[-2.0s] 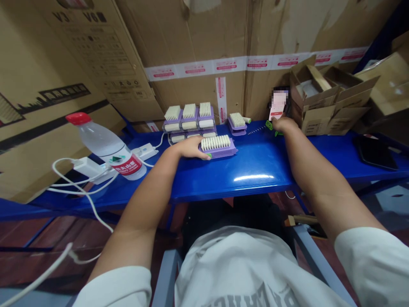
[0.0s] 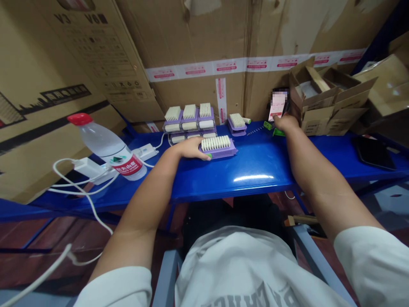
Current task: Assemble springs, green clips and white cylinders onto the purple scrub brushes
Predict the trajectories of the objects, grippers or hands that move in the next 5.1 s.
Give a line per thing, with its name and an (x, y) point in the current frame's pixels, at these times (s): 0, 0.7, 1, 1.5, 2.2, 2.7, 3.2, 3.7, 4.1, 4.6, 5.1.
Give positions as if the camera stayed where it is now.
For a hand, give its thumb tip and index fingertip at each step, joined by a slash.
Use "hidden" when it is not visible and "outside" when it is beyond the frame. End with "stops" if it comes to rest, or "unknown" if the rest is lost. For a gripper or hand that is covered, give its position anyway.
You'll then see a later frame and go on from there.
white cylinder with green clip: hidden hidden hidden (262, 133) (258, 139) (258, 141) (250, 141) (245, 143) (243, 144) (240, 145) (238, 147)
right hand: (274, 116)/(281, 117) (269, 110)/(280, 108) (266, 111)/(276, 105) (249, 127)/(254, 123) (251, 141)/(250, 134) (254, 144)/(254, 140) (252, 151)/(245, 143) (246, 153)/(240, 144) (244, 153)/(239, 145) (240, 154)/(235, 145) (232, 145)/(233, 138)

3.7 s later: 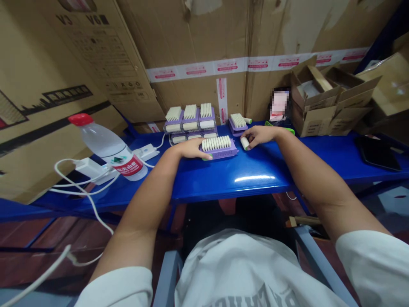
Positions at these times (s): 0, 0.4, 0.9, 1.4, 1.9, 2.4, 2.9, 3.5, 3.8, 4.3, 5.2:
white cylinder with green clip: (245, 143) (243, 144) (241, 145) (239, 147) (254, 143) (252, 144) (243, 145) (238, 146) stops
right hand: (247, 153)/(240, 144) (245, 153)/(239, 145) (241, 154)/(235, 145) (233, 145)/(234, 138) (251, 143)/(265, 140) (244, 137)/(263, 140) (242, 137)/(260, 141) (237, 142)/(251, 142) (238, 149)/(238, 142) (239, 156)/(234, 147) (239, 155)/(232, 142)

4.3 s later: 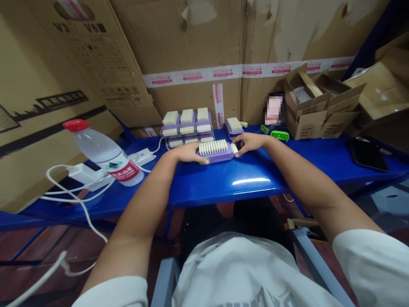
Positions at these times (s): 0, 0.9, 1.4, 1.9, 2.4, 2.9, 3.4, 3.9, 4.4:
left hand: (208, 164)/(212, 148) (208, 165)/(211, 146) (209, 161)/(209, 141) (209, 163)/(211, 140) stops
right hand: (236, 159)/(231, 151) (236, 158)/(229, 146) (236, 157)/(228, 142) (232, 151)/(229, 144) stops

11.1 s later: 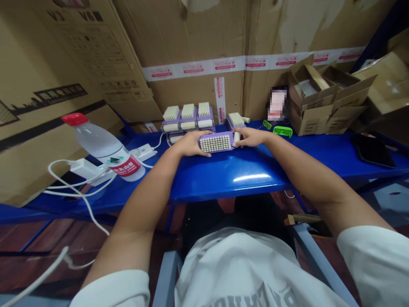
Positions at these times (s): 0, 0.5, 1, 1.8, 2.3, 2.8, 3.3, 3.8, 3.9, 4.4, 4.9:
right hand: (231, 147)/(227, 137) (233, 152)/(229, 136) (233, 151)/(231, 138) (233, 151)/(232, 140) stops

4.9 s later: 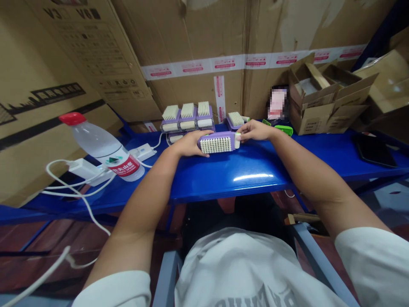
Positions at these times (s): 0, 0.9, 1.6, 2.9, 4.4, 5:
purple scrub brush: (216, 142) (216, 143) (216, 142) (216, 142) (216, 142) (213, 129)
white cylinder with green clip: (238, 140) (238, 140) (238, 140) (238, 141) (237, 140) (236, 126)
left hand: (208, 157)/(214, 133) (208, 157)/(214, 133) (207, 157)/(214, 133) (208, 157)/(215, 133) (207, 156)/(214, 133) (206, 143)/(205, 119)
right hand: (235, 143)/(234, 139) (236, 143)/(236, 138) (236, 143)/(237, 138) (234, 144)/(238, 138) (233, 142)/(234, 139) (232, 124)/(236, 117)

